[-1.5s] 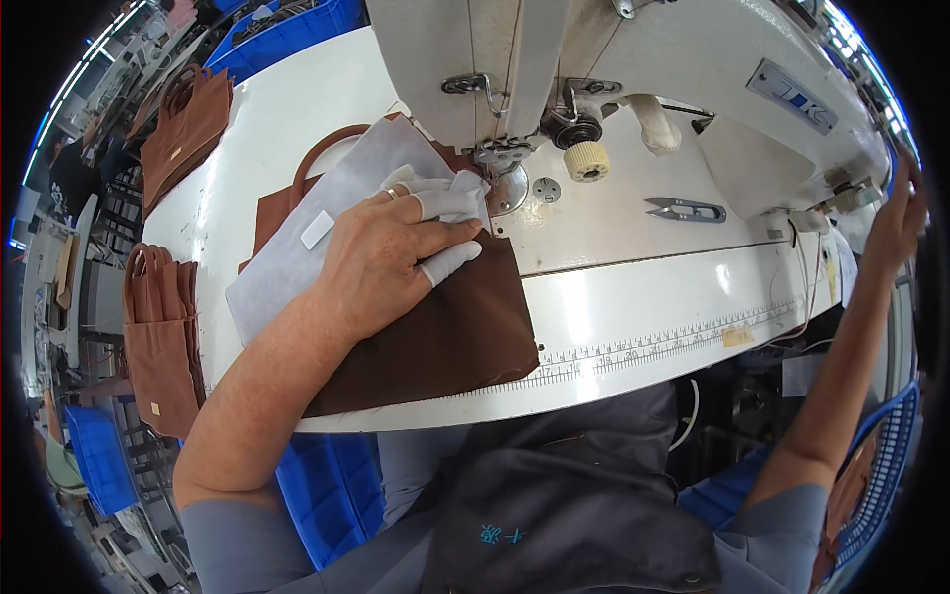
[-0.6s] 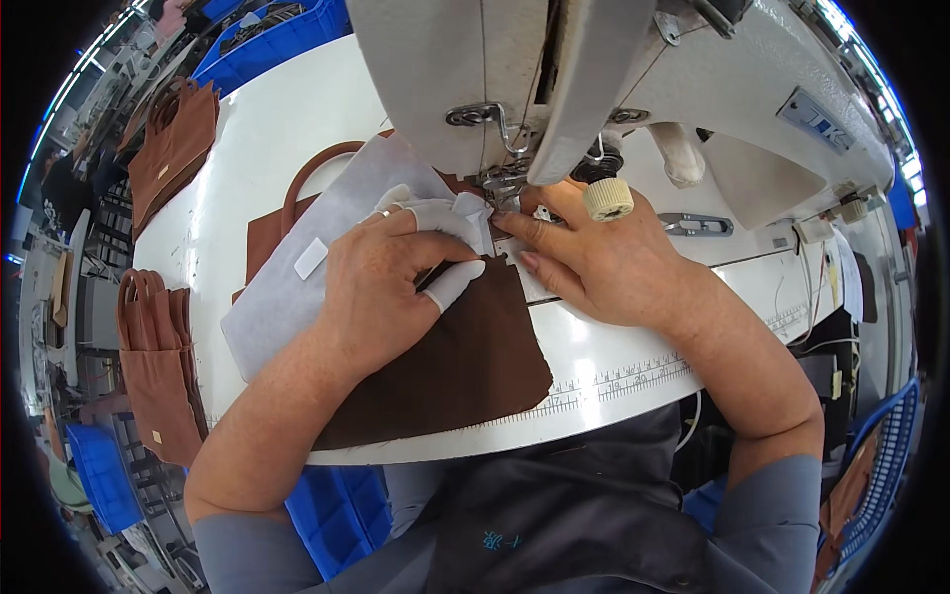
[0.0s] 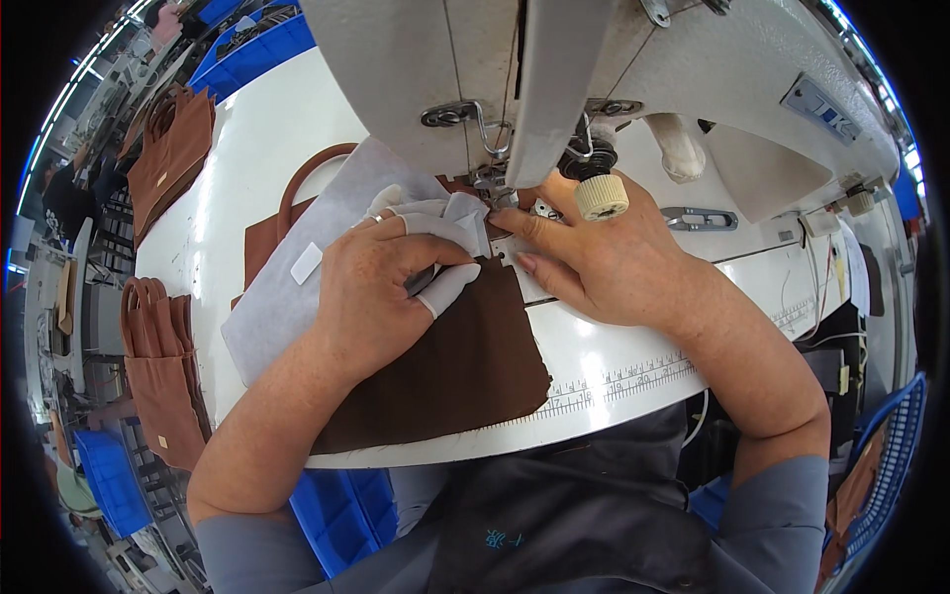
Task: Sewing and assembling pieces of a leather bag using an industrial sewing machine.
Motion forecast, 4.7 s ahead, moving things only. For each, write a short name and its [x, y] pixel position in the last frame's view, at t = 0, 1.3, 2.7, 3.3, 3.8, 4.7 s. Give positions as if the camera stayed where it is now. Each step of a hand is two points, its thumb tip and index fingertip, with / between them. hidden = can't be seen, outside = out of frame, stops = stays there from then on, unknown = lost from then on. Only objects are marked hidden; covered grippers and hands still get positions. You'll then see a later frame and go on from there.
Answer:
left hand: [447, 276]/[451, 258] [453, 275]/[462, 253] [443, 256]/[469, 210] [429, 253]/[461, 203] [449, 234]/[465, 194] [431, 248]/[472, 211]
right hand: [531, 259]/[515, 224] [534, 255]/[528, 217] [536, 255]/[497, 214] [533, 254]/[498, 215] [533, 239]/[522, 207] [535, 225]/[525, 198]

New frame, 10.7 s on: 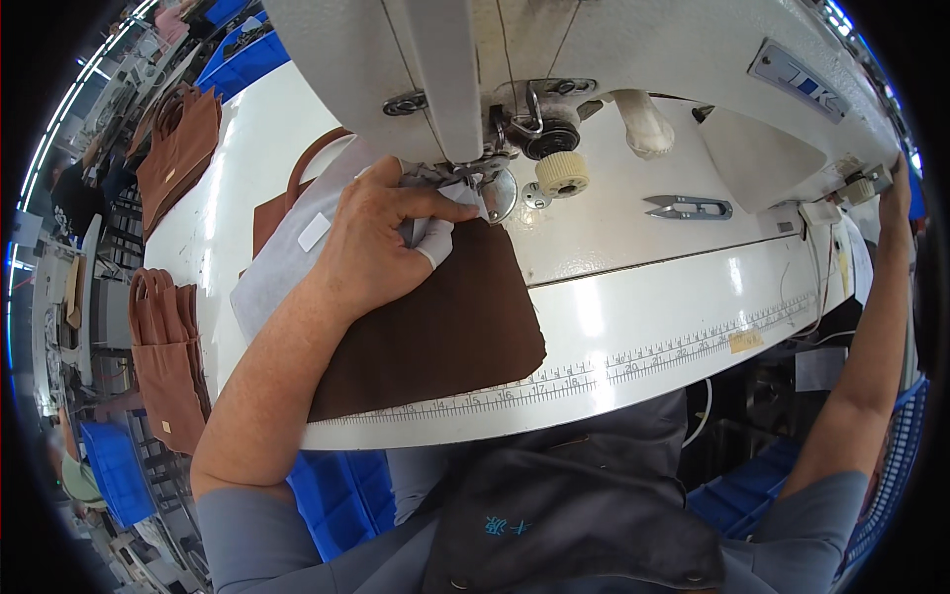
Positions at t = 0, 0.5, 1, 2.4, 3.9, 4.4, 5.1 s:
brown leather bag with white and dark brown lining: [396, 291] [378, 294] [378, 373] [402, 361] [388, 362] [390, 360] [380, 357]
left hand: [431, 231]/[464, 211] [408, 234]/[437, 215] [424, 332]/[452, 270] [439, 314]/[443, 257] [423, 288]/[418, 269] [432, 288]/[422, 273] [435, 289]/[421, 278]

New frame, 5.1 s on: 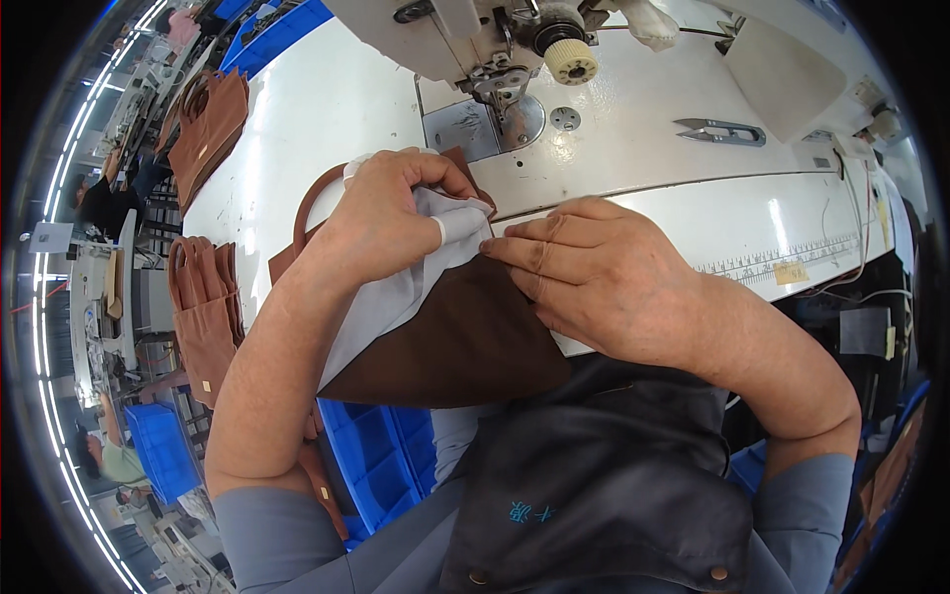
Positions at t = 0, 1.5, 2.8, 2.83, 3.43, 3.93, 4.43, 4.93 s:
brown leather bag with white and dark brown lining: [416, 288] [414, 298] [435, 267] [436, 264] [435, 220] stops
left hand: [470, 219]/[456, 211] [474, 217]/[461, 199] [468, 212]/[487, 170] [469, 205]/[486, 164] [462, 156]/[483, 119] stops
right hand: [541, 305]/[527, 277] [552, 310]/[512, 269] [574, 261]/[545, 226] [575, 251]/[545, 217] [570, 199]/[529, 164] [566, 197]/[528, 158] [579, 198]/[535, 151] [580, 196]/[530, 152]

